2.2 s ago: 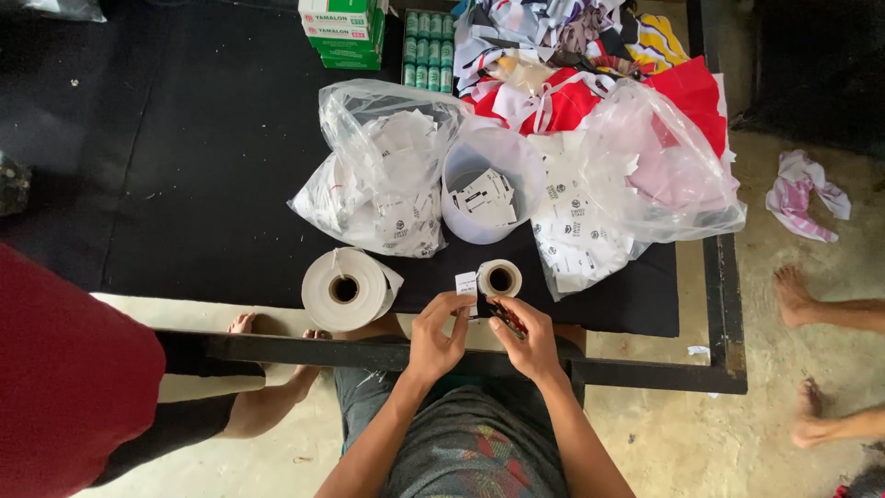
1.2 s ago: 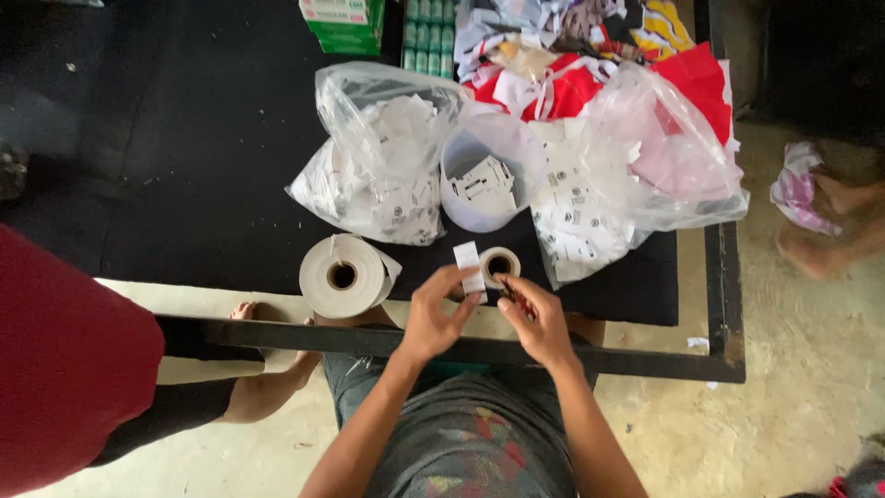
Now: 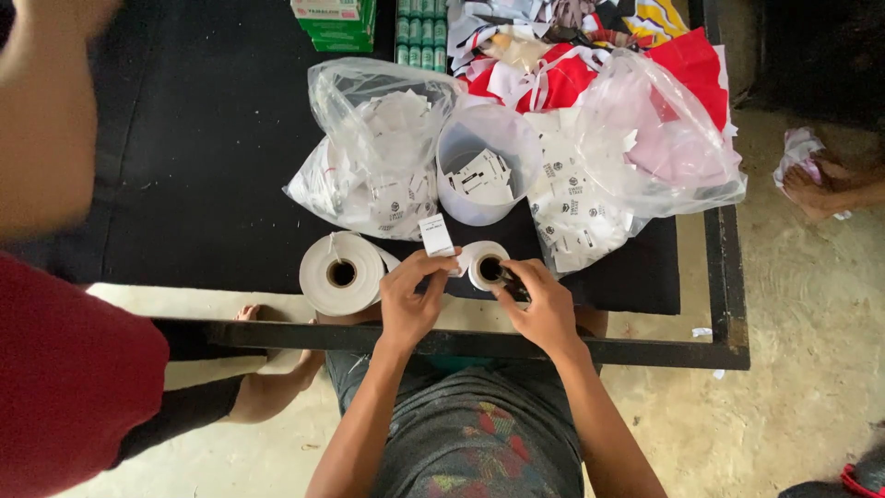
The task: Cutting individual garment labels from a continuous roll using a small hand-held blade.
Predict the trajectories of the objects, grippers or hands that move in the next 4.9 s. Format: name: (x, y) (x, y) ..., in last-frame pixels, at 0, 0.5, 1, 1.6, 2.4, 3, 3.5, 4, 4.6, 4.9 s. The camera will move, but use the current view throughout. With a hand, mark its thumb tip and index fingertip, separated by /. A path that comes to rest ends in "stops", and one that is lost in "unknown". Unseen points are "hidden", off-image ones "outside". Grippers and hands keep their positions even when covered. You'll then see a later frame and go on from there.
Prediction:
white printed garment label: (436, 237) (431, 253) (429, 259) (460, 258) (464, 262) (463, 261) (468, 260) stops
left hand: (447, 259)/(460, 261) (437, 281)/(448, 287) (442, 285)/(455, 283) (465, 282)/(475, 272) (468, 287)/(481, 275) (471, 288)/(483, 272) (478, 293)/(489, 272) (481, 293)/(493, 272) (479, 293)/(486, 276) (479, 296)/(486, 278)
right hand: (496, 284)/(499, 264) (514, 283)/(507, 269) (515, 289)/(505, 261) (495, 301)/(492, 276) (496, 294)/(479, 274) (502, 284)/(482, 275) (501, 286)/(486, 282) (500, 288)/(481, 281) stops

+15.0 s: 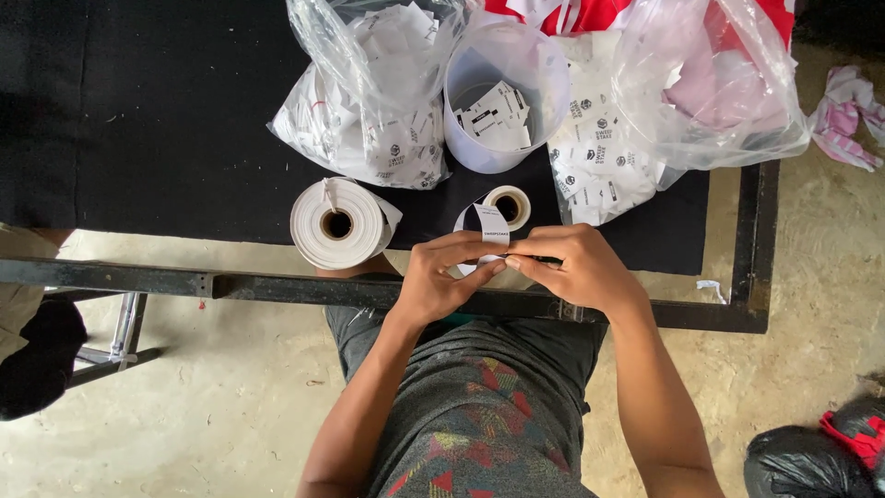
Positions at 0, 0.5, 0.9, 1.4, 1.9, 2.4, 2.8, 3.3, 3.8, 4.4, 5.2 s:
white printed garment label: (494, 227) (488, 227) (486, 220) (473, 221) (479, 221) (483, 225) (487, 227) (488, 225) (489, 234) (491, 216) (492, 219)
left hand: (504, 262)/(507, 247) (500, 262)/(500, 241) (491, 250)/(501, 239) (478, 254)/(489, 229) (497, 263)/(502, 223) (496, 268)/(501, 225) (504, 268)/(508, 224) (505, 268)/(510, 223) (491, 254)/(495, 241) (495, 261)/(496, 233) (498, 265)/(495, 231)

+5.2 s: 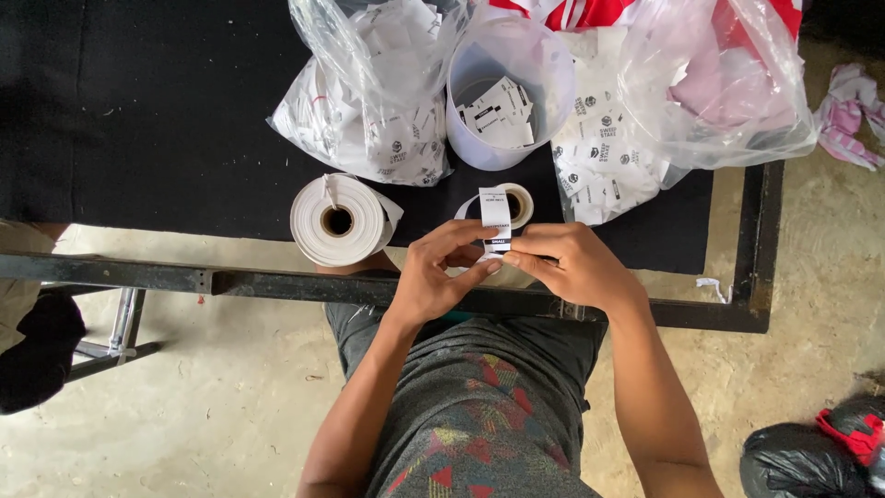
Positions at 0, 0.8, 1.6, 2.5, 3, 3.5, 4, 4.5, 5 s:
white printed garment label: (495, 217) (494, 215) (480, 220) (474, 214) (480, 216) (481, 220) (490, 225) stops
left hand: (500, 264)/(498, 230) (497, 263)/(497, 229) (484, 249)/(484, 229) (489, 256)/(492, 232) (483, 256)/(497, 230) (486, 260)/(498, 232) (490, 270)/(503, 243) stops
right hand: (512, 251)/(487, 248) (509, 248)/(489, 246) (510, 250)/(490, 236) (511, 255)/(490, 237) (507, 253)/(483, 241) (511, 256)/(488, 246) (511, 262)/(492, 260) (512, 263)/(494, 264) (513, 258)/(494, 257)

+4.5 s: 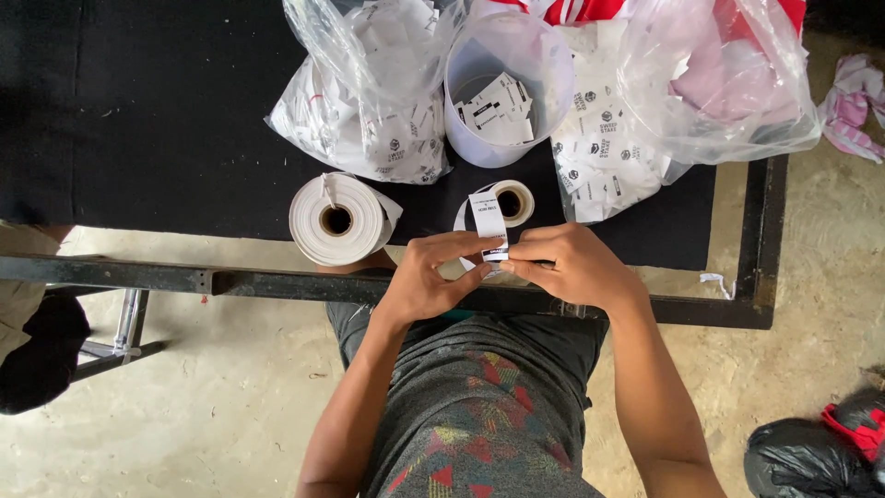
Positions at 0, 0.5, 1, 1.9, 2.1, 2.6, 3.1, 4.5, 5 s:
small dark cutting blade: (524, 260) (523, 258) (517, 254) (516, 252) (517, 254) (520, 256) (518, 247) (553, 219) (576, 150)
white printed garment label: (489, 221) (489, 221) (477, 213) (479, 212) (484, 217) (486, 217) (477, 208) (505, 197) hidden
left hand: (488, 268)/(502, 241) (489, 265)/(504, 240) (478, 256)/(492, 233) (486, 258)/(495, 231) (491, 261)/(500, 234) (493, 262)/(503, 235) (484, 253)/(493, 223) (485, 255)/(473, 248) (470, 249)/(476, 244)
right hand: (511, 262)/(494, 263) (512, 256)/(493, 255) (512, 254)/(490, 246) (510, 254)/(490, 241) (507, 253)/(485, 244) (512, 255)/(489, 249) (512, 250)/(495, 237) (510, 211)/(511, 211) (546, 135)/(543, 123)

